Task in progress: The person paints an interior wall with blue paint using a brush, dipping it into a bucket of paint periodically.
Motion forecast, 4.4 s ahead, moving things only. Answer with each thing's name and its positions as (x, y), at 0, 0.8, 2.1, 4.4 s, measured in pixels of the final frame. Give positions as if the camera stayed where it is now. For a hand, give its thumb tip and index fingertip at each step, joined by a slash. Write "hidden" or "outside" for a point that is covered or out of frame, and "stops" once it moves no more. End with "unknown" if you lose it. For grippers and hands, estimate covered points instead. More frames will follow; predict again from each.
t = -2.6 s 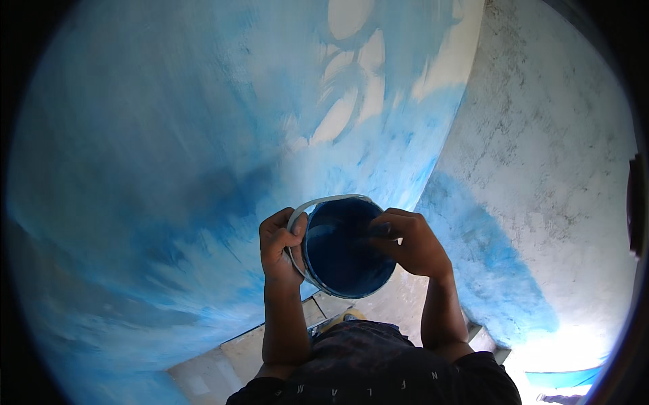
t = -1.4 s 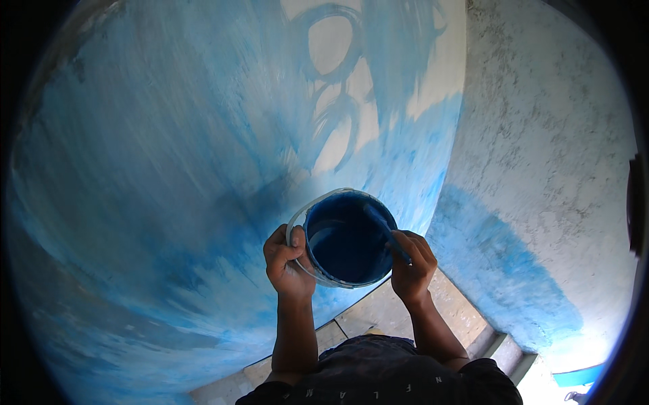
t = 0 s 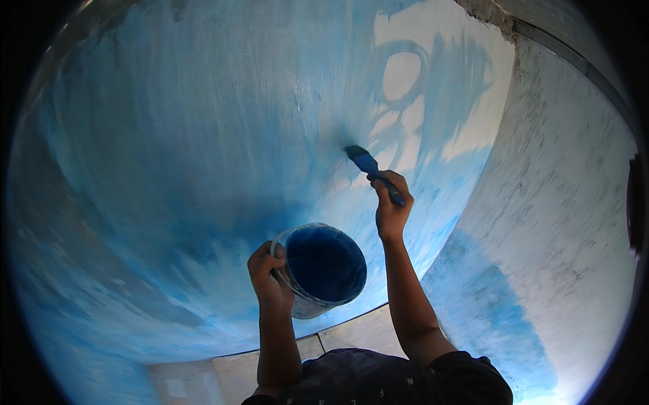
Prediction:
white bucket of blue paint: (320, 270) (324, 271) (318, 281) (332, 279)
blue paintbrush: (373, 173) (392, 209) (413, 141) (392, 244)
left hand: (277, 256)/(276, 262) (283, 255)/(285, 259) (281, 251)/(283, 253) (301, 261)/(303, 262)
right hand: (379, 185)/(380, 177) (399, 213)/(398, 208) (422, 148)/(417, 142) (412, 251)/(409, 239)

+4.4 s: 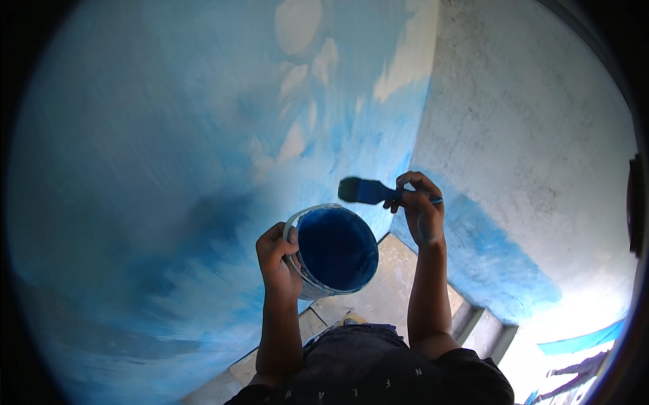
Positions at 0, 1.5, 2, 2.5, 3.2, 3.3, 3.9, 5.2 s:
white bucket of blue paint: (334, 251) (329, 248) (277, 266) (228, 306) (219, 323) (222, 322) (240, 311) (254, 303)
blue paintbrush: (383, 193) (375, 229) (314, 228) (273, 142) (270, 191) (275, 213) (291, 216) (306, 213)
left hand: (291, 242)/(294, 243) (294, 252)/(299, 248) (238, 270)/(242, 267) (201, 315)/(200, 311) (200, 329)/(204, 324) (203, 327)/(205, 321) (216, 312)/(217, 308) (208, 309)/(211, 316)
right hand: (407, 195)/(400, 184) (375, 230)/(377, 219) (331, 222)/(326, 217) (295, 147)/(292, 139) (288, 195)/(288, 192) (291, 207)/(291, 206) (303, 211)/(302, 212) (317, 207)/(314, 213)

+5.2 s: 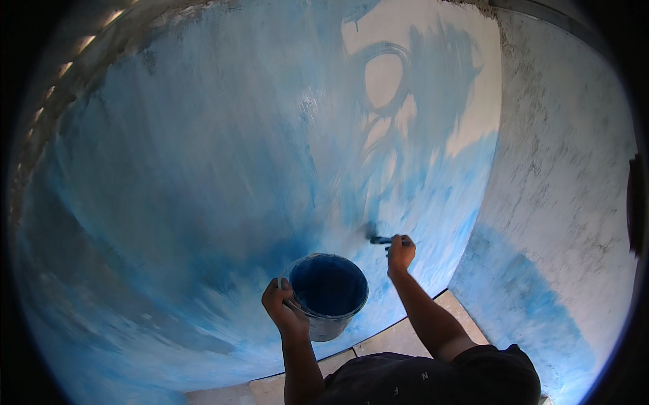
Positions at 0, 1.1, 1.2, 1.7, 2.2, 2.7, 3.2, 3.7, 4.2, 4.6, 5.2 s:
white bucket of blue paint: (327, 296) (322, 296) (323, 295) (324, 296) (328, 290) (327, 292) (323, 294) (319, 296) (320, 295) (323, 296) (314, 302)
blue paintbrush: (385, 240) (421, 131) (411, 175) (399, 160) (394, 203) (388, 252) (377, 241) (371, 174) (368, 257) (366, 217) (353, 221)
left hand: (283, 289)/(282, 297) (281, 297)/(281, 302) (282, 296)/(284, 302) (279, 299)/(278, 302) (282, 299)/(282, 305) (286, 300)/(290, 300) (284, 303)/(288, 307) (285, 302)/(286, 310) (288, 303)/(291, 304) (285, 302)/(287, 307) (268, 317)/(271, 320)
right hand: (396, 237)/(392, 241) (437, 139)/(431, 133) (423, 178)/(417, 174) (412, 170)/(404, 163) (402, 201)/(396, 201) (394, 249)/(389, 249) (381, 247)/(377, 240) (385, 181)/(375, 171) (370, 254)/(367, 257) (374, 224)/(369, 217) (356, 238)/(355, 219)

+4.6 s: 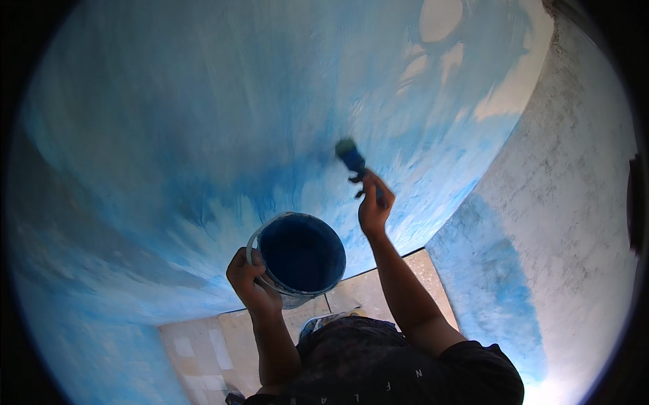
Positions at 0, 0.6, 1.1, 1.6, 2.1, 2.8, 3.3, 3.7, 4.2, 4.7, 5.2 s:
white bucket of blue paint: (299, 258) (288, 259) (285, 252) (279, 252) (282, 259) (276, 261) (286, 245) (358, 187) (398, 190) (410, 197) (424, 197)
blue paintbrush: (359, 168) (343, 170) (343, 176) (324, 201) (323, 174) (289, 194) (319, 176) (380, 183) (414, 198) (424, 212) (466, 222)
left hand: (256, 263)/(258, 268) (237, 274)/(241, 277) (248, 276)/(248, 286) (254, 277)/(254, 275) (266, 283)/(264, 280) (269, 282)/(266, 281) (273, 258)/(270, 254) (319, 198)/(321, 196) (367, 179)/(369, 181) (391, 182)/(397, 180) (390, 166)/(384, 166)
right hand: (367, 177)/(362, 168) (344, 189)/(345, 168) (346, 189)/(345, 177) (326, 215)/(323, 201) (325, 179)/(322, 172) (294, 206)/(290, 197) (327, 161)/(321, 169) (382, 188)/(374, 179) (411, 203)/(412, 201) (418, 215)/(424, 217) (465, 224)/(465, 221)

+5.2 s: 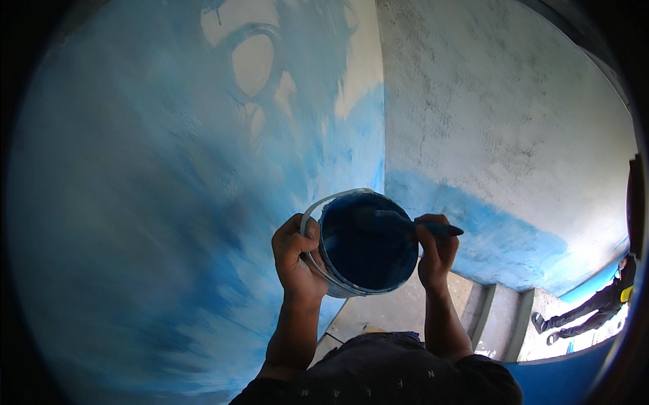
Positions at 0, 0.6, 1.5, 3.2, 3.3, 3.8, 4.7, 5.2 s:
white bucket of blue paint: (365, 244) (374, 274) (355, 258) (314, 236) (311, 243) (269, 223) (250, 213) (247, 219)
blue paintbrush: (416, 226) (423, 208) (439, 130) (414, 30) (416, 3) outside outside (278, 33)
left hand: (311, 239)/(305, 243) (285, 263)/(287, 273) (243, 85)/(225, 109) (254, 60)/(239, 68) (231, 48)/(227, 41) (155, 43)/outside unknown
right hand: (417, 228)/(414, 225) (419, 211)/(418, 206) (443, 168)/(422, 156) (458, 26)/(438, 12) (451, 3)/outside outside outside (286, 37)/(280, 27)

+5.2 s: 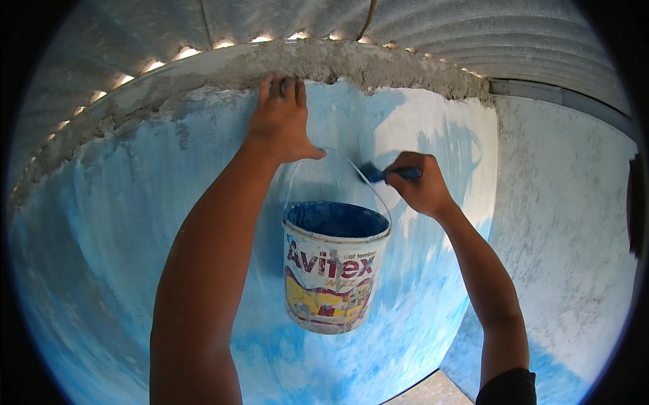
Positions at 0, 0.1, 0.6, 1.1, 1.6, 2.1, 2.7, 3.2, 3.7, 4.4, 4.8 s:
white bucket of blue paint: (334, 267) (335, 267) (336, 266) (332, 265) (329, 265) (330, 265) (329, 265) (333, 266) (333, 266) (321, 318) (308, 309)
blue paintbrush: (388, 174) (393, 174) (405, 195) (414, 165) (429, 111) (406, 153) (404, 205) (417, 210) (408, 183) (417, 222) (401, 179)
left hand: (318, 151)/(297, 82) (317, 151)/(297, 83) (318, 151)/(298, 84) (314, 151)/(297, 85) (312, 154)/(298, 84) (313, 153)/(297, 85) (311, 153)/(296, 86) (309, 156)/(295, 85) (306, 165)/(303, 137) (310, 237)/(296, 251) (294, 238)/(286, 253)
right hand: (392, 178)/(390, 170) (397, 170)/(396, 168) (405, 185)/(405, 190) (420, 168)/(419, 169) (439, 103)/(436, 108) (409, 141)/(408, 148) (408, 201)/(407, 206) (421, 210)/(417, 212) (414, 188)/(410, 182) (420, 221)/(418, 223) (408, 184)/(402, 178)

